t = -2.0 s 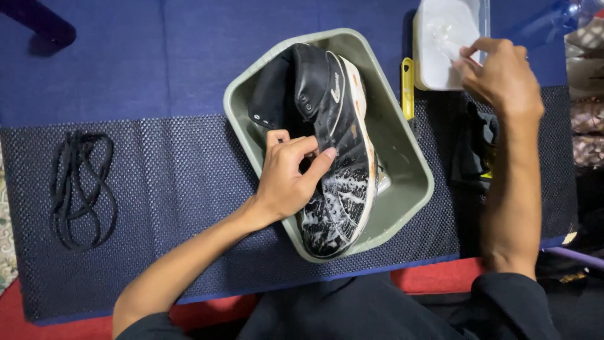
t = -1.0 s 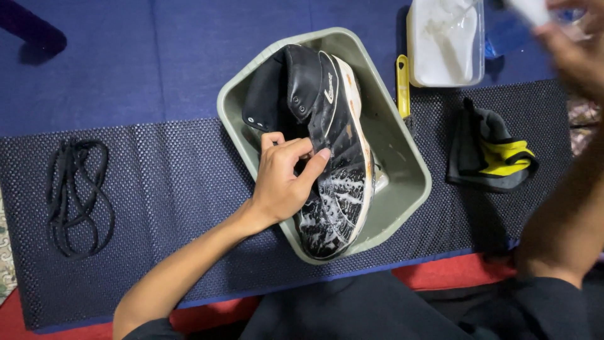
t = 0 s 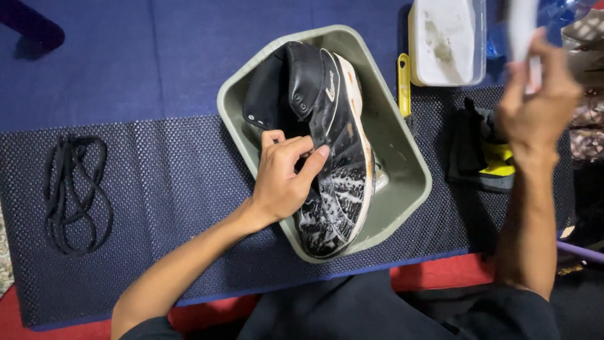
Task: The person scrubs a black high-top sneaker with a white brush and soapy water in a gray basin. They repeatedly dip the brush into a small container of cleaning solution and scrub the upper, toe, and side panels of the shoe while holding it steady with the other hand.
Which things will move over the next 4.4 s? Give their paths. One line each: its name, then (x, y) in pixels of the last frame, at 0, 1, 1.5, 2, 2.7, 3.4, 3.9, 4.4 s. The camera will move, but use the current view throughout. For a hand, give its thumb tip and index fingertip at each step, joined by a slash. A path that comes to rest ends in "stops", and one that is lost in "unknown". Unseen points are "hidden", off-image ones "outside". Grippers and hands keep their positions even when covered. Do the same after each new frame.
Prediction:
white long-handled brush: (524, 33) (564, 38) (592, 63) (571, 91) (540, 131) (411, 142) (402, 145) (397, 164)
right hand: (522, 61)/(528, 47) (551, 64)/(577, 30) (587, 81)/(576, 80) (598, 115)/(586, 135) (565, 121)/(530, 115) (345, 178)/(348, 180) (336, 198)/(341, 204) (332, 221)/(360, 225)

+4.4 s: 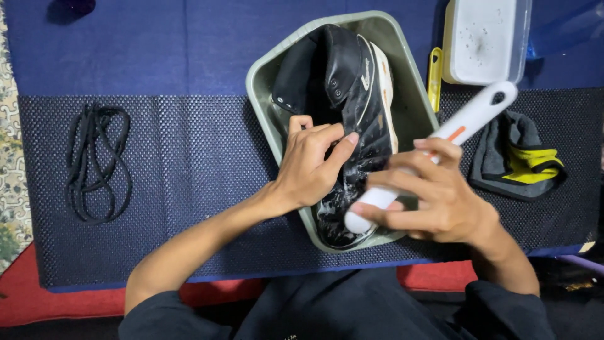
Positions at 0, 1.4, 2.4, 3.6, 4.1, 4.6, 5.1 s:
white long-handled brush: (431, 157) (450, 195) (460, 169) (459, 157) (470, 151) (470, 149) (476, 149)
right hand: (356, 209)/(386, 216) (402, 213)/(412, 220) (419, 208)/(406, 212) (394, 172)/(376, 160) (416, 161)/(393, 149) (412, 156)/(385, 150) (424, 156)/(399, 153)

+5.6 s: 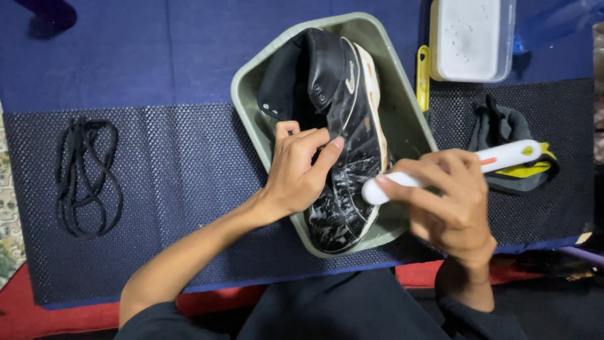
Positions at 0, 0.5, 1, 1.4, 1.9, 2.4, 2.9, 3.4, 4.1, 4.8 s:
black high-top sneaker: (335, 137) (336, 136) (335, 138) (336, 137) (337, 140) (346, 138) stops
white long-handled brush: (453, 170) (476, 161) (473, 164) (465, 167) (452, 154) (444, 168) (413, 198) (411, 193) (391, 179) (350, 194)
left hand: (339, 140)/(319, 164) (340, 138)/(318, 164) (339, 139)/(318, 164) (341, 139)/(318, 164) (362, 145)/(340, 168) (388, 140)/(364, 155) (395, 147)/(354, 148) (360, 83)/(362, 42) (342, 114)/(375, 85) (364, 100)/(363, 62)
right hand: (402, 189)/(378, 182) (415, 166)/(396, 153) (411, 169)/(390, 151) (413, 178)/(390, 177) (403, 187)/(379, 172) (398, 226)/(376, 199) (389, 273)/(337, 231) (355, 234)/(326, 225) (328, 228)/(302, 220) (320, 265)/(294, 258)

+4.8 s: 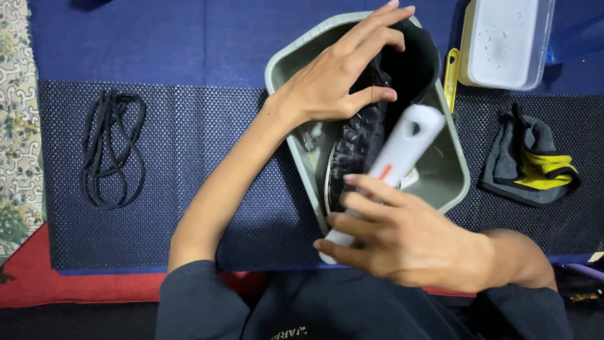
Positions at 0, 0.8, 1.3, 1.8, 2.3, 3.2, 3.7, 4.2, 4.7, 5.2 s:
black high-top sneaker: (373, 130) (371, 133) (377, 134) (382, 122) (377, 121) (376, 122) (381, 118) (382, 118) (397, 123) (404, 125)
white long-handled brush: (379, 183) (457, 204) (455, 205) (464, 210) (459, 202) (474, 173) (479, 172) (465, 181) (493, 190) (505, 185)
left hand: (399, 93)/(402, 55) (413, 118)/(417, 84) (405, 174)/(384, 160) (416, 141)/(387, 152) (406, 134)/(370, 156) (404, 137)/(369, 159) (407, 134)/(370, 156) (408, 128)/(371, 154) (423, 139)/(394, 161) (426, 143)/(397, 162)
right hand: (344, 249)/(318, 241) (411, 228)/(392, 244) (412, 225)/(399, 241) (421, 238)/(416, 247) (421, 243)/(410, 240) (451, 232)/(428, 205) (443, 207)/(432, 201) (442, 205)/(430, 184) (464, 230)/(456, 220) (476, 219)/(462, 208)

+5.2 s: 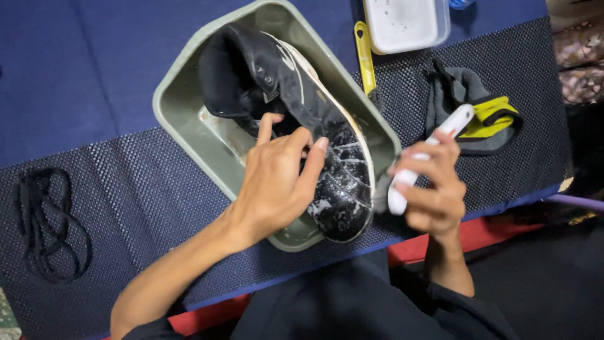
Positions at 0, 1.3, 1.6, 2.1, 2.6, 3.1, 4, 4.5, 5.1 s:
black high-top sneaker: (297, 130) (295, 130) (293, 133) (282, 137) (280, 136) (273, 141) (275, 140) (270, 138) (261, 142)
white long-handled brush: (428, 157) (415, 191) (412, 168) (410, 157) (406, 154) (395, 139) (391, 141) (388, 136) (356, 126)
left hand: (324, 142)/(304, 168) (329, 147)/(318, 166) (322, 146)/(311, 167) (292, 152)/(283, 176) (288, 151)/(279, 176) (281, 156)/(272, 181) (282, 156)/(275, 178) (280, 152)/(270, 177) (264, 157)/(260, 186)
right hand: (408, 199)/(395, 191) (379, 252)/(377, 243) (394, 223)/(382, 210) (387, 223)/(370, 199) (384, 219)/(368, 198) (382, 217)/(352, 188) (363, 198)/(344, 189) (357, 210)/(336, 194) (304, 181)/(295, 191)

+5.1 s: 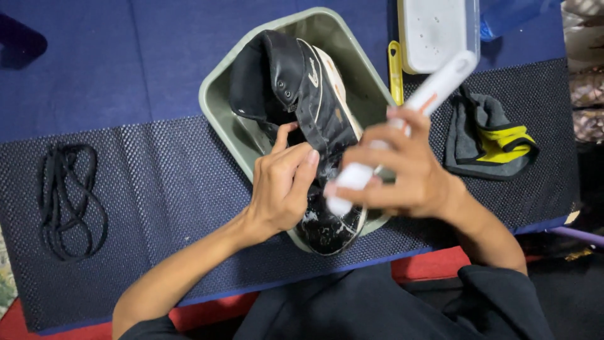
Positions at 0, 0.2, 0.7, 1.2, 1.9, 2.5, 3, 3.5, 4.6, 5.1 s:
black high-top sneaker: (309, 139) (309, 140) (308, 140) (312, 137) (313, 138) (310, 137) (310, 135) (331, 126) (366, 105) (367, 107)
white long-handled brush: (401, 133) (389, 115) (392, 117) (396, 94) (406, 93) (406, 136) (419, 158) (451, 192) (517, 225) (493, 240)
left hand: (311, 153)/(300, 181) (304, 154)/(306, 182) (299, 157)/(304, 180) (322, 152)/(307, 176) (323, 152)/(306, 175) (320, 153)/(304, 176) (322, 151)/(306, 176) (359, 138)/(340, 163) (416, 94)/(395, 114) (416, 91)/(395, 117)
right hand: (343, 181)/(334, 189) (337, 164)/(325, 172) (326, 177)/(312, 190) (389, 177)/(335, 148) (373, 135)/(356, 146) (398, 220)/(376, 206) (393, 196)/(380, 217) (404, 218)/(398, 236) (421, 225)/(412, 234) (410, 245)/(395, 233)

